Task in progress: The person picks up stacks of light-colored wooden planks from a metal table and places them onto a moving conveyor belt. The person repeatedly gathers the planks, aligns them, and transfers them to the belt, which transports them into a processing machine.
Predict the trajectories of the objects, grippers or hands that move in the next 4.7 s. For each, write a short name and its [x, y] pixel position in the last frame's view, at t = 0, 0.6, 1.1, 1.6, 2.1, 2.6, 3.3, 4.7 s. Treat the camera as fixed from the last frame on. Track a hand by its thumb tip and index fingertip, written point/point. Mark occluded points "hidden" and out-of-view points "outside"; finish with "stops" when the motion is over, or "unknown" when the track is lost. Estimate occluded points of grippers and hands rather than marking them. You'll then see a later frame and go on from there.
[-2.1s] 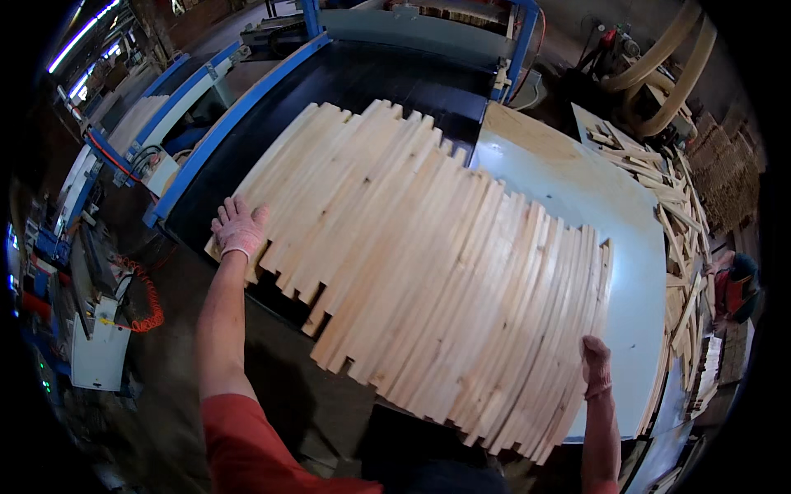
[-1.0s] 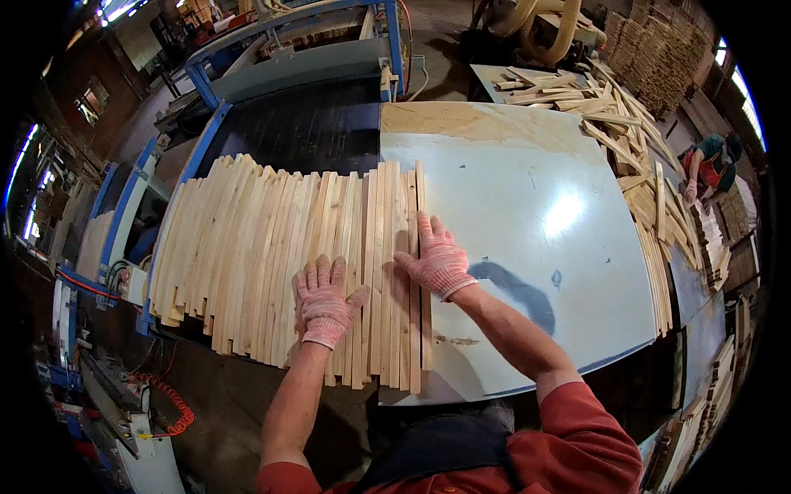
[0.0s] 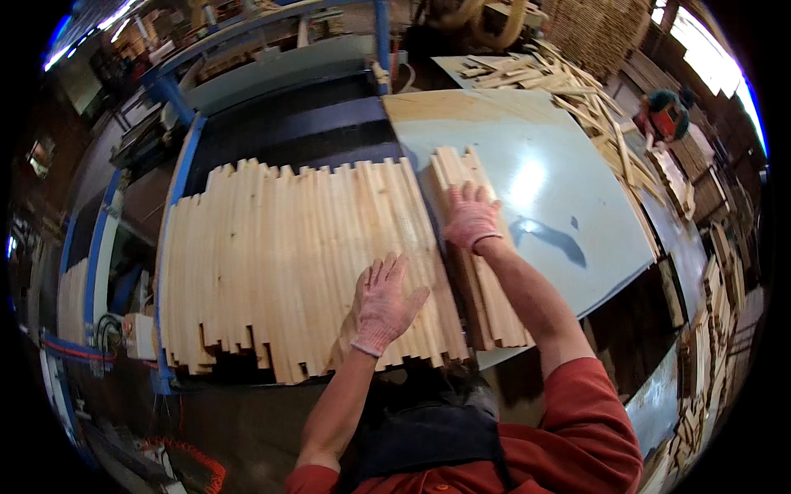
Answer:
wide row of pale wooden strips: [303, 262] [288, 123] stops
left hand: [421, 290]/[399, 256] [149, 337]/[122, 334] [155, 341]/[140, 335] [334, 423]/[338, 427] [346, 420]/[344, 421] [374, 385]/[373, 385] [455, 360]/[448, 363] [427, 371]/[424, 377]
right hand: [452, 225]/[457, 188] [433, 215]/[440, 192] [420, 208]/[430, 188] [414, 239]/[431, 217] [404, 399]/[401, 379] [491, 416]/[491, 415] [514, 438]/[507, 440] [526, 407]/[524, 405]

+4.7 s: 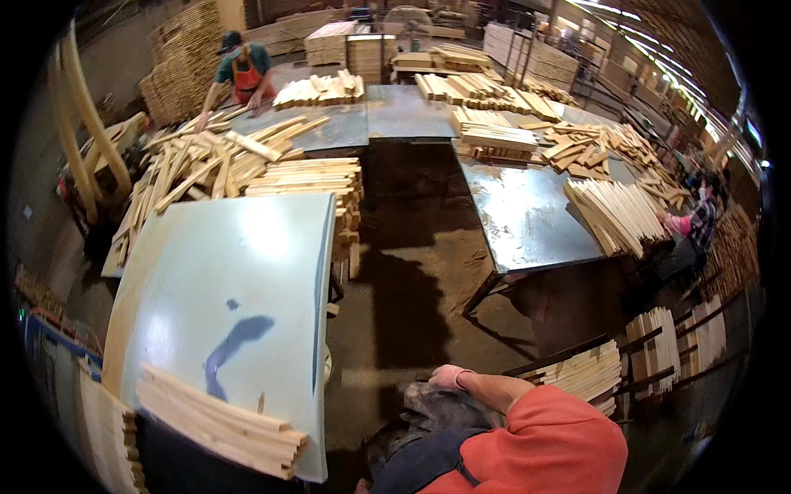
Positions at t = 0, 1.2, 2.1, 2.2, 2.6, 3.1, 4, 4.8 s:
wide tan wooden board: hidden hidden [467, 97] [467, 97] [467, 97] [472, 97] [436, 94] [436, 97]
left hand: [359, 459]/[367, 460] [387, 188]/[387, 197] [400, 119]/[399, 126] [407, 114]/[406, 120] [441, 91]/[439, 94] [467, 90]/[464, 92] [437, 81]/[430, 82] [422, 81]/[422, 88]
right hand: [432, 387]/[433, 382] [446, 204]/[447, 212] [451, 105]/[452, 110] [459, 102]/[460, 105] [481, 92]/[492, 94] [481, 89]/[489, 92] [445, 80]/[451, 87] [453, 100]/[460, 104]

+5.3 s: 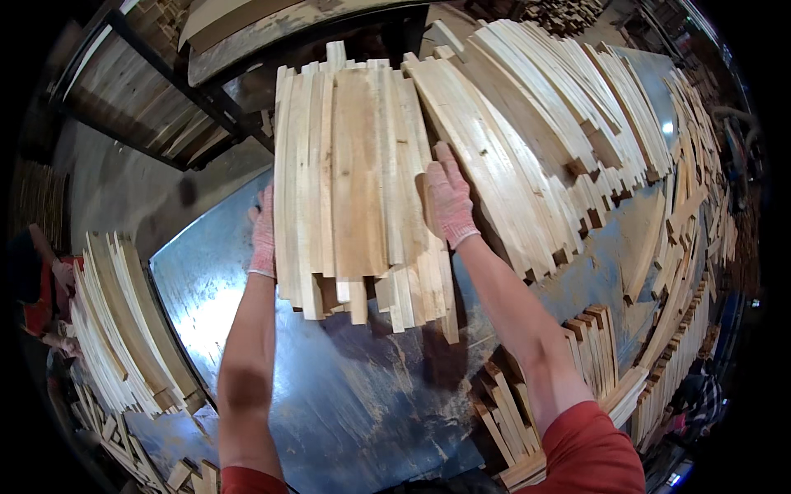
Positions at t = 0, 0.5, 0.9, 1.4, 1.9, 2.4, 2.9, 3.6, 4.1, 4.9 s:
thick stack of pale wooden planks: [358, 195] [351, 278] [360, 384] outside outside outside outside outside outside outside
wide tan wooden board: [358, 173] [361, 266] [387, 365] [289, 462] outside outside outside outside outside outside
left hand: [277, 195]/[278, 188] [269, 283]/[287, 271] [285, 440]/[288, 401] outside outside outside outside outside outside outside
right hand: [432, 166]/[443, 147] [416, 281]/[421, 252] [427, 395]/[426, 362] outside outside outside outside stops

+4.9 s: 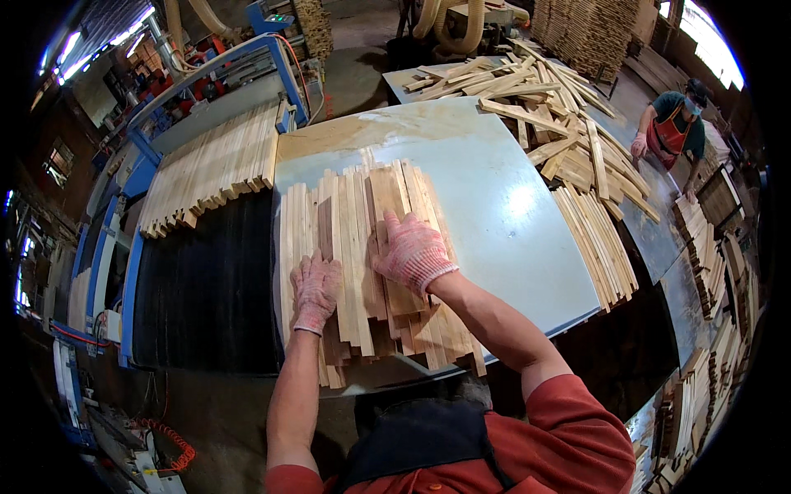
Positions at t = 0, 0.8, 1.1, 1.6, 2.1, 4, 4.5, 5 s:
wide tan wooden board: [395, 237] [430, 232] [423, 235] [449, 237] [523, 306] outside outside outside
left hand: [338, 272]/[332, 258] [327, 268]/[317, 258] [330, 268]/[317, 259] [329, 274]/[323, 263] [313, 250]/[312, 241] [412, 444]/[408, 439] [413, 455]/[407, 456] [402, 466]/[404, 461]
right hand: [379, 255]/[398, 217] [443, 237]/[428, 227] [432, 236]/[427, 229] [451, 236]/[441, 235] [538, 306]/[511, 299] outside outside outside

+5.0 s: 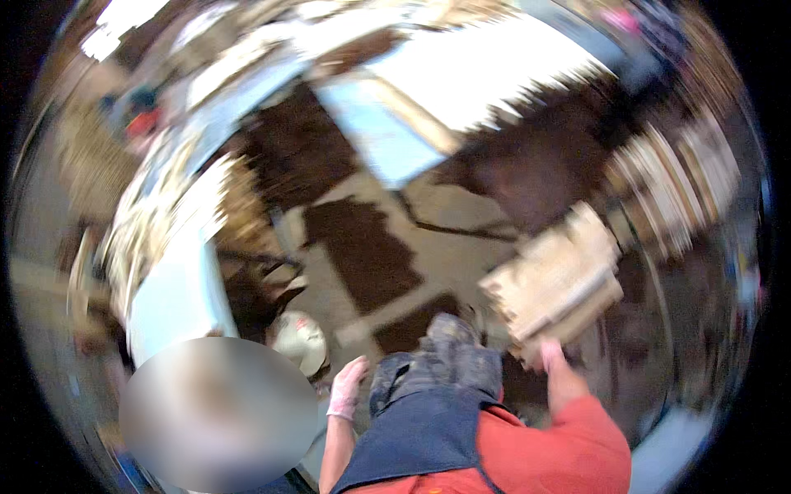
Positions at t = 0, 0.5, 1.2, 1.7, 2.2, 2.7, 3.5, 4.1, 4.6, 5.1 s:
small bundle of pale wooden strips: [183, 393] [183, 393] [184, 394] [183, 397] [183, 397] [187, 442] outside outside stops
left hand: [361, 365]/[365, 361] [248, 463]/[250, 442] [196, 411]/[205, 424] [194, 408]/[199, 423] [185, 407]/[198, 422] [189, 460]/[194, 462] outside outside outside [244, 461]/[229, 463]
right hand: [531, 347]/[530, 352] [374, 327]/[377, 327] [168, 371]/[180, 360] [167, 373]/[178, 361] [170, 373]/[178, 356] [173, 419]/[177, 405] outside outside outside [179, 340]/[179, 328]

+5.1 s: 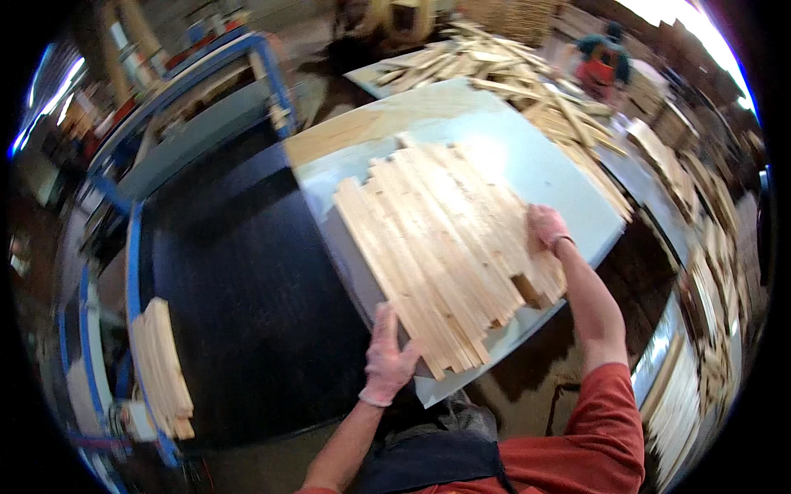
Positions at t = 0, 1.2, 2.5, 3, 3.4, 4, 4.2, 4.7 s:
narrow bunch of pale wooden strips: [393, 278] [180, 355] hidden hidden hidden hidden hidden hidden
thick stack of pale wooden planks: [463, 235] [245, 333] hidden hidden hidden hidden hidden hidden
long tan wooden board: hidden hidden [661, 377] [661, 377] [660, 378] [676, 373] stops
left hand: [419, 343]/[391, 309] [201, 397]/[181, 387] [615, 330]/[612, 327] [643, 364]/[637, 362] [673, 346]/[681, 328] [684, 325]/[684, 316] [685, 320]/[684, 313] [672, 340]/[678, 326]
right hand: [530, 214]/[536, 208] [270, 352]/[289, 342] [575, 440]/[566, 443] [638, 423]/[637, 429] [643, 408]/[641, 413] [668, 412]/[667, 411] [670, 418]/[668, 418] [675, 405]/[669, 409]

